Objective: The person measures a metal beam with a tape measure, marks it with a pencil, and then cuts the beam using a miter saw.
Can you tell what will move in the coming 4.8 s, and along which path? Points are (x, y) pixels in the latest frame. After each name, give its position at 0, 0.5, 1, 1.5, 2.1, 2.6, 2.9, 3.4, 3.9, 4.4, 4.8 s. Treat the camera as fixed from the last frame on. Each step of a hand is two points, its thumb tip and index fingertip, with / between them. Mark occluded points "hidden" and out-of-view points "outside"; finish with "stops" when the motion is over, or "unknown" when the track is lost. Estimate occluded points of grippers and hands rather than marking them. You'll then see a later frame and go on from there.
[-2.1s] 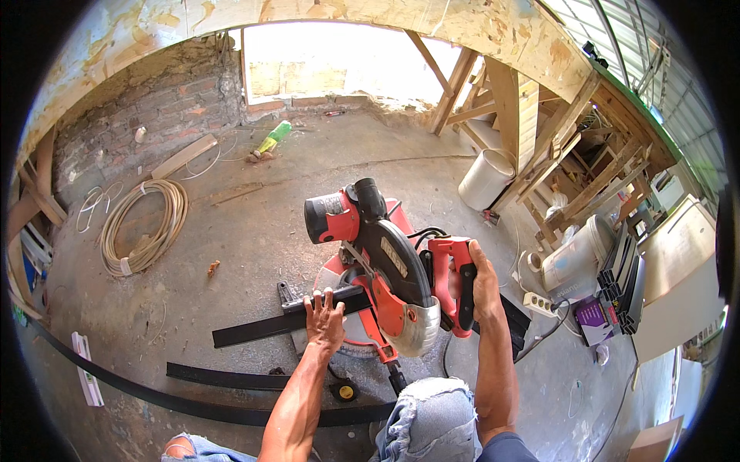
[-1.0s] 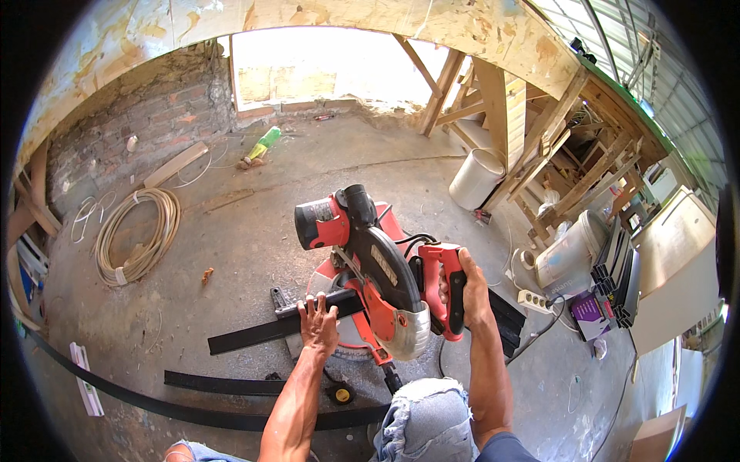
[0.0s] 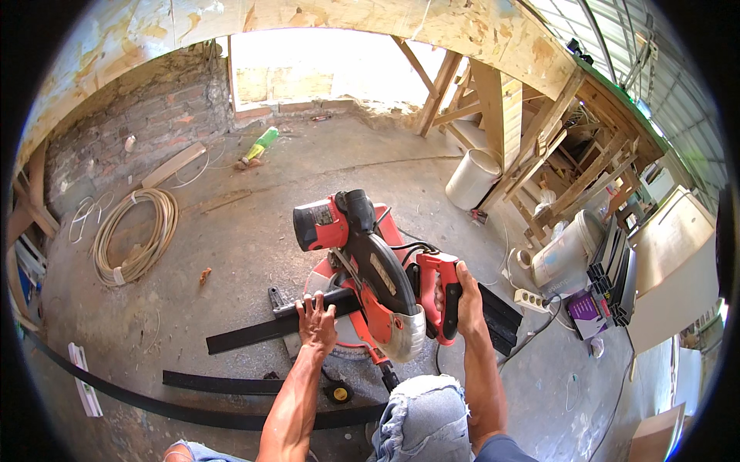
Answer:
black metal beam: (282, 326) (281, 326) (282, 327) (282, 327) (280, 327) (281, 326) (281, 326) (278, 325) (287, 324) (271, 324) (188, 272)
red and black miter saw: (373, 274) (372, 275) (372, 277) (375, 280) (373, 277) (372, 275) (373, 283) (373, 259) (376, 248) (366, 238) (366, 238)
left hand: (333, 322)/(330, 310) (333, 323)/(331, 310) (333, 325)/(331, 310) (330, 326)/(330, 310) (330, 324)/(328, 309) (333, 323)/(330, 309) (330, 327)/(330, 310) (329, 323)/(327, 311) (317, 321)/(306, 303) (234, 323)/(240, 329) (187, 263)/(174, 251)
right hand: (465, 262)/(438, 282) (467, 267)/(438, 286) (466, 273)/(437, 291) (464, 285)/(436, 299) (462, 268)/(435, 286) (464, 260)/(437, 281) (464, 292)/(435, 306) (436, 193)/(424, 214) (425, 170)/(416, 184) (341, 398)/(327, 388) (340, 403)/(324, 386)

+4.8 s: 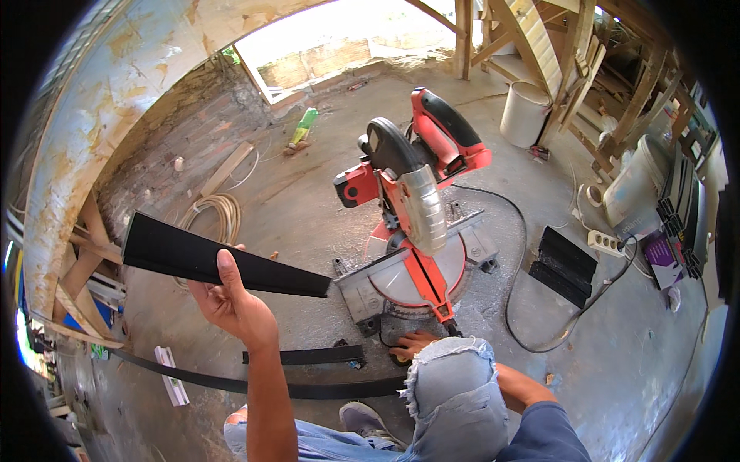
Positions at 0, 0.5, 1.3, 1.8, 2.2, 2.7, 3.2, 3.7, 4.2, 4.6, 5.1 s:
black metal beam: (225, 264) (208, 273) (207, 272) (216, 284) (220, 280) (219, 286) (215, 299) (215, 301) (217, 300) (224, 300) (304, 300)
black and yellow tape measure: (401, 357) (386, 281) (316, 262) (454, 321) (402, 321) (396, 321) (374, 290) (368, 304) (369, 307) (395, 292) (412, 327)
left hand: (221, 257)/(212, 250) (219, 271)/(226, 263) (233, 262)/(234, 263) (182, 261)/(219, 259) (172, 272)/(204, 249) (165, 278)/(207, 255) (126, 309)/(155, 274) (124, 311)/(145, 281) (126, 310)/(148, 281) (136, 300)/(177, 271) (233, 315)/(259, 295)
right hand: (410, 366)/(394, 349) (379, 301)/(367, 271) (324, 287)/(306, 243) (456, 333)/(442, 309) (402, 322)/(392, 308) (397, 324)/(386, 310) (369, 308)/(356, 275) (363, 323)/(348, 285) (365, 325)/(350, 287) (388, 306)/(376, 275) (417, 350)/(418, 336)

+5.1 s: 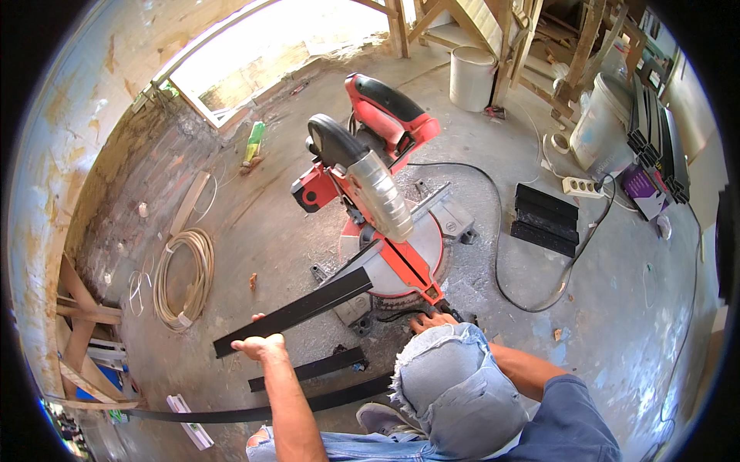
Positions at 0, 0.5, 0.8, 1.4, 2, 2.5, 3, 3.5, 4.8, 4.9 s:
black metal beam: (293, 314) (330, 303) (328, 301) (331, 296) (336, 294) (328, 301) (331, 301) (337, 299) stops
red and black miter saw: (370, 194) (370, 194) (370, 194) (370, 194) (370, 194) (370, 194) (375, 211) (394, 221) stops
black and yellow tape measure: (403, 318) (421, 335) stops
left hand: (228, 346)/(247, 320) (276, 340)/(291, 319) (278, 334)/(287, 315) (279, 331)/(293, 309) (347, 287)/(336, 272) (374, 282)/(365, 272) (379, 279)/(372, 272) (387, 275)/(379, 266) stops
right hand: (416, 338)/(414, 323) (377, 270)/(377, 286) (371, 267)/(372, 281) (378, 264)/(377, 278) (379, 262)/(379, 277) (414, 63)/(426, 71) (425, 153)/(424, 133) (472, 212)/(479, 190) stops

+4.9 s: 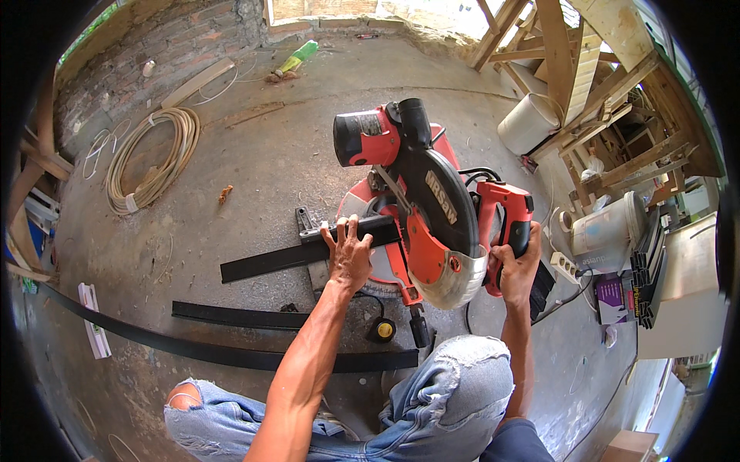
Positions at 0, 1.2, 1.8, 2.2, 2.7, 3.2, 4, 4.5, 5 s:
right hand: (499, 245)/(515, 231) (539, 181)/(503, 202) (538, 174)/(503, 197) (540, 174)/(503, 198) (540, 182)/(503, 205) (541, 188)/(502, 209) (541, 194)/(500, 209) stops

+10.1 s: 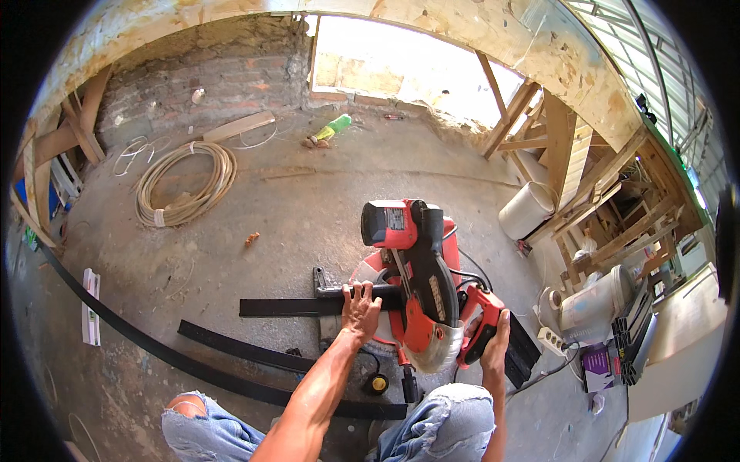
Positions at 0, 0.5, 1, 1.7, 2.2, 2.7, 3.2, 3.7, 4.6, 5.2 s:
black metal beam: (320, 306) (319, 307) (318, 307) (320, 306) (308, 303) (217, 218) (213, 223) (241, 225) (177, 238) (176, 239)
red and black miter saw: (424, 286) (427, 279) (426, 283) (432, 248) (432, 241) stops
black and yellow tape measure: (377, 383) (377, 383) (377, 383) (377, 383) (368, 384) (376, 377) (361, 257) (301, 260) (340, 296) (325, 307)
left hand: (372, 311)/(374, 302) (373, 312)/(374, 303) (368, 315)/(372, 302) (362, 318)/(365, 301) (268, 294)/(272, 303) (220, 204)/(211, 197) (228, 208)/(233, 206) (286, 231)/(285, 239) (116, 197)/(172, 203) (121, 197)/(166, 203)
right hand: (511, 312)/(481, 314) (520, 274)/(490, 290) (517, 289)/(483, 293) (497, 186)/(483, 199) (374, 386)/(369, 375) (380, 383)/(371, 368) (338, 276)/(342, 253) (290, 286)/(293, 217) (332, 304)/(326, 281) (319, 315)/(313, 293)

